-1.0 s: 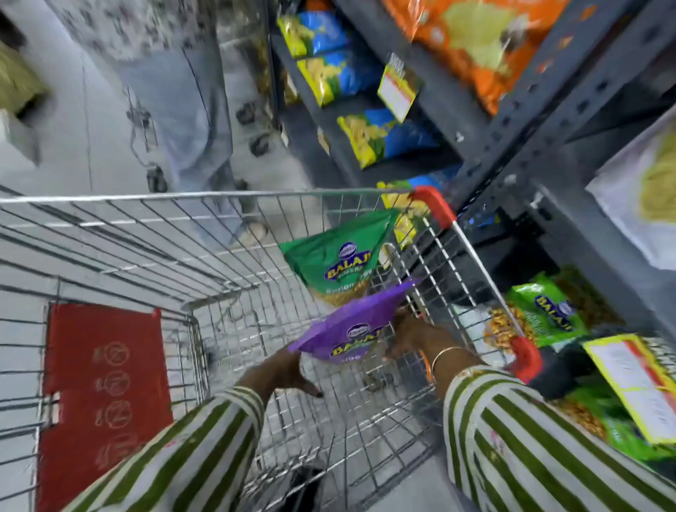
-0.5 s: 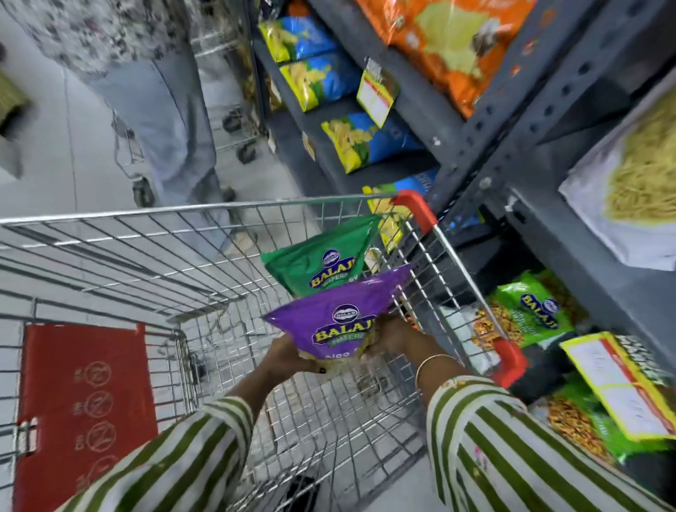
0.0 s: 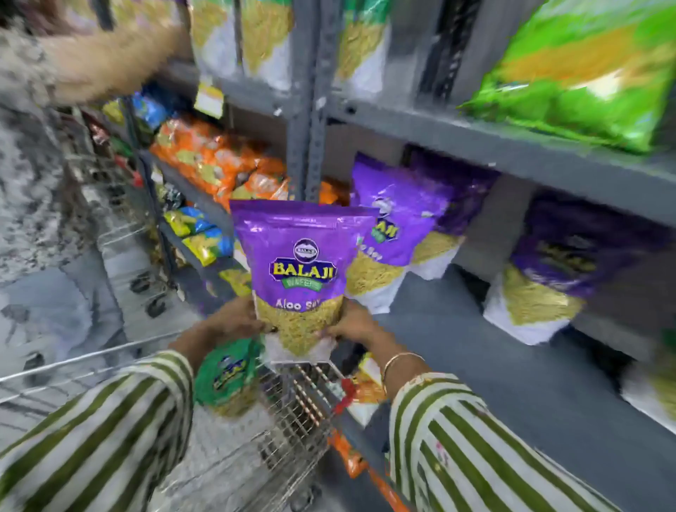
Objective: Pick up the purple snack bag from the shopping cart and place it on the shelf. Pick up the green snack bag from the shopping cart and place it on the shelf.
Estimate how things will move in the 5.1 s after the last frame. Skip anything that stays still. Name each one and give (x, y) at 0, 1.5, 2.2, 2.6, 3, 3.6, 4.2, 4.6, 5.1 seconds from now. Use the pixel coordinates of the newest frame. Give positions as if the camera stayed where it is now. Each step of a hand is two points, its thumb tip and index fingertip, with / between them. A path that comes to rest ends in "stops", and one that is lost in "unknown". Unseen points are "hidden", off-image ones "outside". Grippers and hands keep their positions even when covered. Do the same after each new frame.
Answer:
purple Aloo Sev snack bag: (301, 280) (627, 320) stops
green Ratlami Sev snack bag: (227, 378) (227, 378) (236, 384) (236, 379) (252, 309) (451, 294) outside outside outside
left hand: (278, 342)/(283, 313) (277, 366)/(270, 369) (217, 418)/(199, 401) (227, 411)/(212, 402) (232, 351)/(227, 337) (434, 353)/(412, 330) (610, 427)/(595, 399) (627, 460)/(613, 426) (675, 501)/(654, 462)
right hand: (319, 341)/(323, 308) (343, 345)/(359, 346) (254, 397)/(259, 376) (247, 404)/(254, 386) (258, 351)/(273, 331) (458, 365)/(476, 335) (659, 466)/outside (672, 493)/outside outside

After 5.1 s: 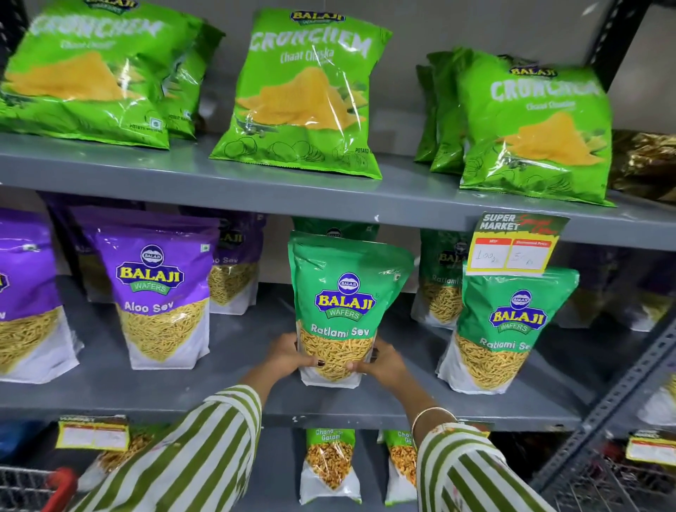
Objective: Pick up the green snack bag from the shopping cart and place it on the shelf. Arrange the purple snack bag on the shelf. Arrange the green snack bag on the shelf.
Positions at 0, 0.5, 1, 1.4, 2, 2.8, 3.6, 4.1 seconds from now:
purple Aloo Sev snack bag: (155, 287) (155, 287) (125, 286) (136, 298) (169, 300) stops
left hand: (318, 366)/(312, 349) (175, 363)/(161, 366) (152, 350)/(128, 325) (158, 361)/(133, 334) (166, 360)/(145, 334) unknown
right hand: (344, 370)/(353, 347) (230, 369)/(250, 372) (172, 335)/(198, 314) (171, 260)/(208, 248) (258, 284)/(274, 279) (269, 400)/(282, 404) (341, 372)/(358, 342) (480, 399)/(493, 403)

